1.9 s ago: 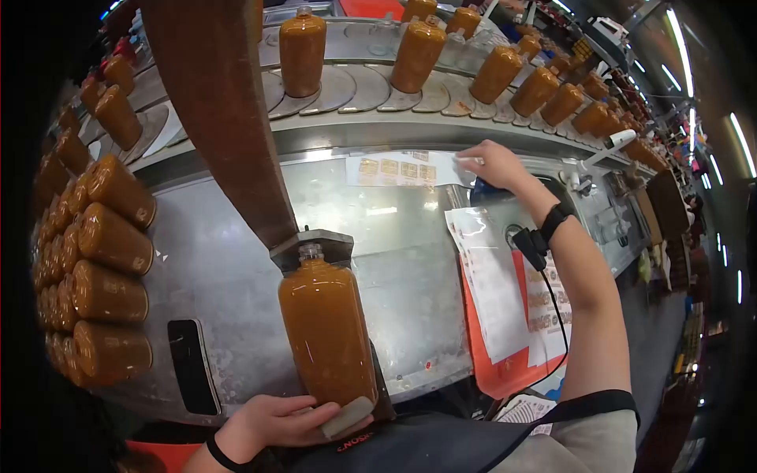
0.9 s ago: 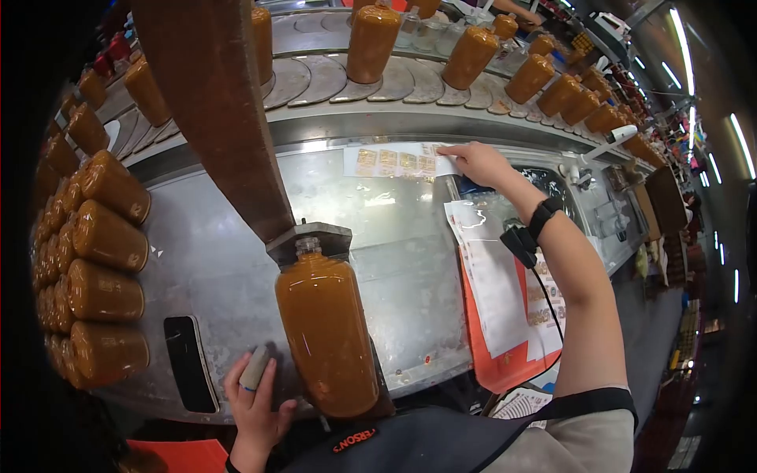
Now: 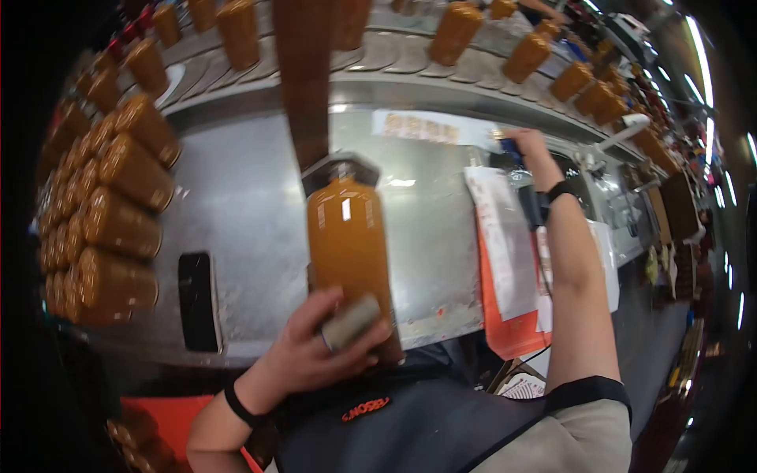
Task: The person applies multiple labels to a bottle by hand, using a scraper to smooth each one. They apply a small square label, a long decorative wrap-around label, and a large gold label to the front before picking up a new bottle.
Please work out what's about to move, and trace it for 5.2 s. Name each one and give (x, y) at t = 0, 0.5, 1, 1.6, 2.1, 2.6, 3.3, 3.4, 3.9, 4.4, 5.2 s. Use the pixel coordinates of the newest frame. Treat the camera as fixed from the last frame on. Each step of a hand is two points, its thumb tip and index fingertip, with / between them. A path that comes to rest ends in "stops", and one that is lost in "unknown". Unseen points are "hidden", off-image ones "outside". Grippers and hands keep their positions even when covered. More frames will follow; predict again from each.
blue plastic scraper: (511, 149) (492, 284) (408, 267) (412, 276) (401, 277) (402, 275) (408, 278) (408, 276) (405, 282) (406, 281) (407, 273)
square gold label: (502, 134) (397, 257) (343, 238) (351, 237) (344, 238) stops
left hand: (366, 356)/(382, 333) (361, 337)/(302, 242) (341, 280)/(296, 218) (351, 272)/(297, 205) (305, 232)/(310, 198) (334, 254)/(315, 199) (324, 238)/(321, 205) (315, 238)/(319, 206) (346, 275)/(317, 205) unknown
right hand: (502, 130)/(504, 132) (419, 255)/(414, 241) (350, 237)/(332, 197) (351, 233)/(366, 187) (341, 231)/(346, 193) (342, 235)/(349, 195) (344, 240)/(350, 193) (347, 240)/(351, 193) (345, 255)/(348, 192) (347, 250)/(348, 191) (346, 237)/(346, 191)

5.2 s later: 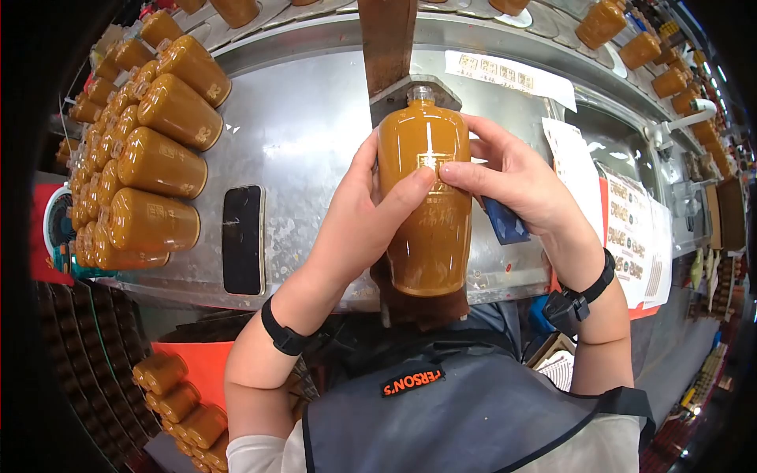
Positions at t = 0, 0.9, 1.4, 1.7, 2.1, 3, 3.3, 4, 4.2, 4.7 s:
blue plastic scraper: (505, 221) (504, 240) (516, 215) (509, 160) (503, 165) (494, 155) (507, 228) (492, 232) stops
square gold label: (434, 174) (436, 177) (435, 183) (435, 180) (435, 181) (441, 178) (452, 183) (437, 172) stops
left hand: (431, 175)/(406, 132) (429, 189)/(395, 130) (422, 176)/(384, 121) (433, 170)/(391, 109) (430, 170)/(394, 109) (422, 177)/(433, 150) (426, 182)/(428, 169) (436, 205)/(380, 112) (439, 198)/(382, 115) (432, 186)/(385, 118)
right hand: (446, 171)/(440, 124) (444, 196)/(449, 123) (475, 161)/(458, 117) (511, 128)/(494, 111) (504, 158)/(506, 128) (500, 141)/(490, 120) (472, 183)/(474, 173) (447, 181)/(458, 176) (448, 181)/(459, 175) (447, 178)/(462, 170)

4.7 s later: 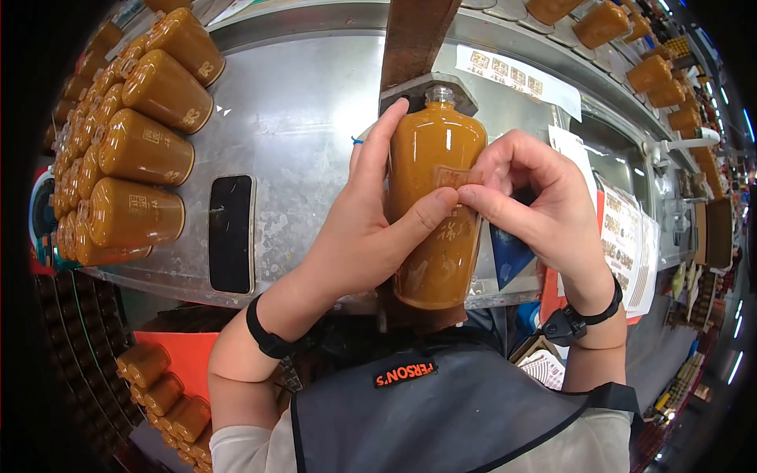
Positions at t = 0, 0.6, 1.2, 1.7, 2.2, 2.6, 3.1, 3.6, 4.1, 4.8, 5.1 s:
blue plastic scraper: (510, 257) (509, 253) (512, 251) (505, 270) (503, 267) (506, 263) (507, 265) (521, 235) (515, 238) (514, 238) (515, 228)
left hand: (450, 202)/(399, 117) (447, 196)/(401, 118) (438, 187)/(399, 119) (450, 213)/(390, 130) (443, 200)/(392, 129) (435, 185)/(402, 133) (443, 200)/(413, 130) (454, 174)/(402, 120) (452, 175)/(405, 118) (450, 193)/(402, 112) (443, 176)/(406, 112)
right hand: (466, 195)/(481, 187) (468, 191)/(483, 186) (476, 186)/(485, 157) (463, 222)/(479, 135) (462, 220)/(477, 134) (463, 216)/(474, 139) (462, 221)/(474, 138) (481, 180)/(495, 110) (477, 177)/(477, 124) (465, 194)/(466, 124) (464, 185)/(461, 121)

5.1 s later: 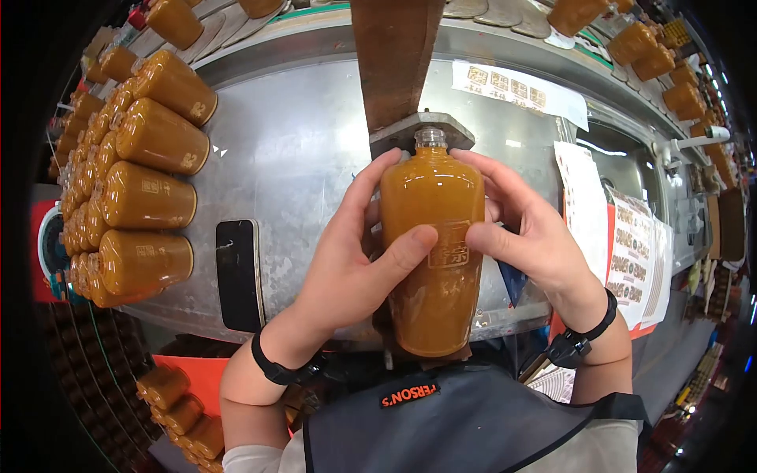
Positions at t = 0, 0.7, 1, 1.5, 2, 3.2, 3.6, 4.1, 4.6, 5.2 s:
amber glass bottle: (433, 250) (427, 257) (426, 262) (430, 252) (432, 256) (363, 336) (202, 97) (209, 62) (218, 52) hidden
blue plastic scraper: (512, 280) (508, 286) (520, 196) (458, 372) (459, 244) (432, 377) (612, 205) (552, 9) outside hidden
square gold label: (450, 244) (451, 241) (445, 240) (445, 240) hidden (401, 281) hidden hidden hidden hidden
left hand: (433, 236)/(395, 158) (422, 220)/(395, 159) (436, 327)/(369, 185) (441, 339)/(380, 221) (438, 341)/(388, 225) (374, 151)/(412, 183) (199, 22)/(197, 26) (195, 18)/(190, 23) (198, 19)/(188, 24) (596, 381)/(614, 62)
right hand: (457, 242)/(455, 161) (460, 243)/(458, 159) (516, 210)/(503, 155) (481, 340)/(465, 323) (476, 273)/(461, 262) (486, 320)/(456, 334) (601, 219)/(609, 188) outside outside unknown

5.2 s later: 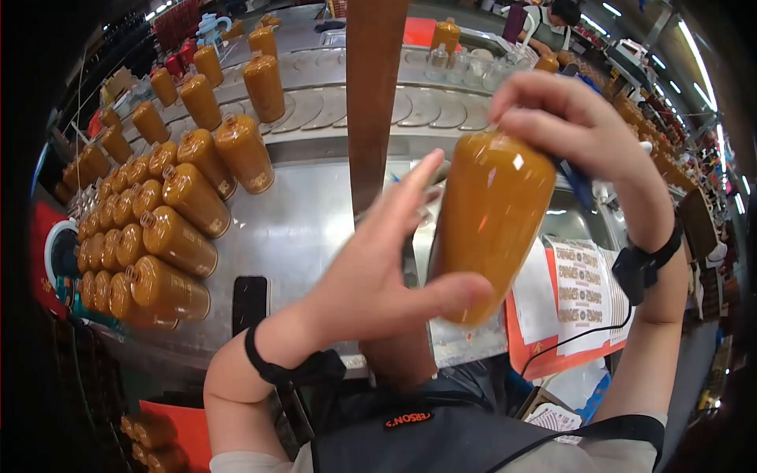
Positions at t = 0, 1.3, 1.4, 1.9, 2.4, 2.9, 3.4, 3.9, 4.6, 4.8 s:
amber glass bottle: (491, 222) (396, 286) (394, 285) (390, 287) (395, 287) stops
blue plastic scraper: (577, 183) (604, 252) (618, 264) (602, 337) (601, 363) (583, 361) (596, 355) (606, 354) (643, 343) (648, 335)
long decorative label with green emblem: hidden (578, 316) (578, 316) (578, 316) (586, 320) (585, 316) (587, 316) (589, 317) (608, 322) (611, 321)
left hand: (468, 283)/(432, 162) (361, 265)/(365, 245) (354, 268)/(362, 250) (346, 273)/(354, 256) (349, 276)/(353, 256) (354, 282)/(348, 258) (348, 281)/(343, 260) unknown
right hand: (507, 118)/(493, 120) (586, 232)/(583, 238) (601, 246)/(602, 254) (595, 313)/(609, 313) (598, 338)/(609, 336) (587, 333)/(600, 323) (596, 328)/(599, 324) (601, 331)/(603, 328) (624, 323)/(621, 319) (627, 313)/(621, 307)

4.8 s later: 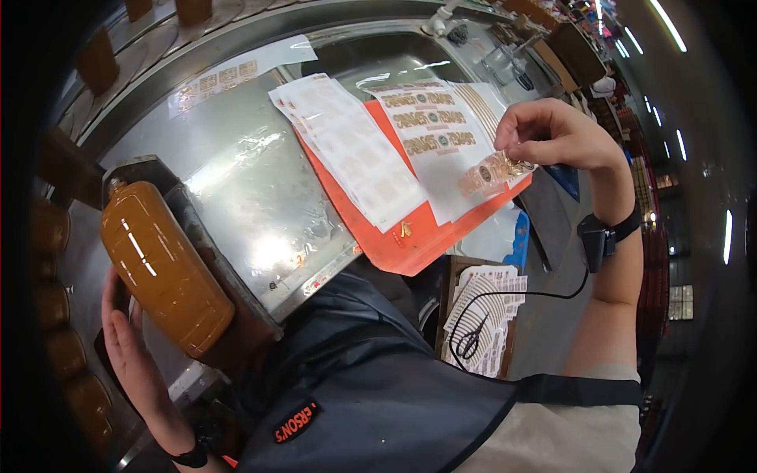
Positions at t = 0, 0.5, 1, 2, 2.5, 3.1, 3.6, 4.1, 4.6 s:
blue plastic scraper: (563, 180) (443, 12) (433, 74) (321, 441) (334, 347) (282, 310) (274, 298) (271, 295) (267, 294)
long decorative label with green emblem: (487, 175) (379, 39) (386, 66) (130, 353) (211, 351) (195, 306) (197, 300) stops
left hand: (107, 309)/(114, 270) (113, 330)/(105, 299) (112, 361)/(102, 337) (190, 354)/(142, 292) (183, 390)/(179, 387) (156, 348)/(155, 344) (152, 339)/(151, 340) stops
right hand: (513, 153)/(501, 146) (393, 16)/(382, 18) (420, 75)/(428, 67) (96, 320)/(77, 247) (257, 322)/(248, 306) (225, 269)/(225, 264) (221, 265)/(222, 265) (217, 264)/(221, 266) (215, 264)/(220, 267)

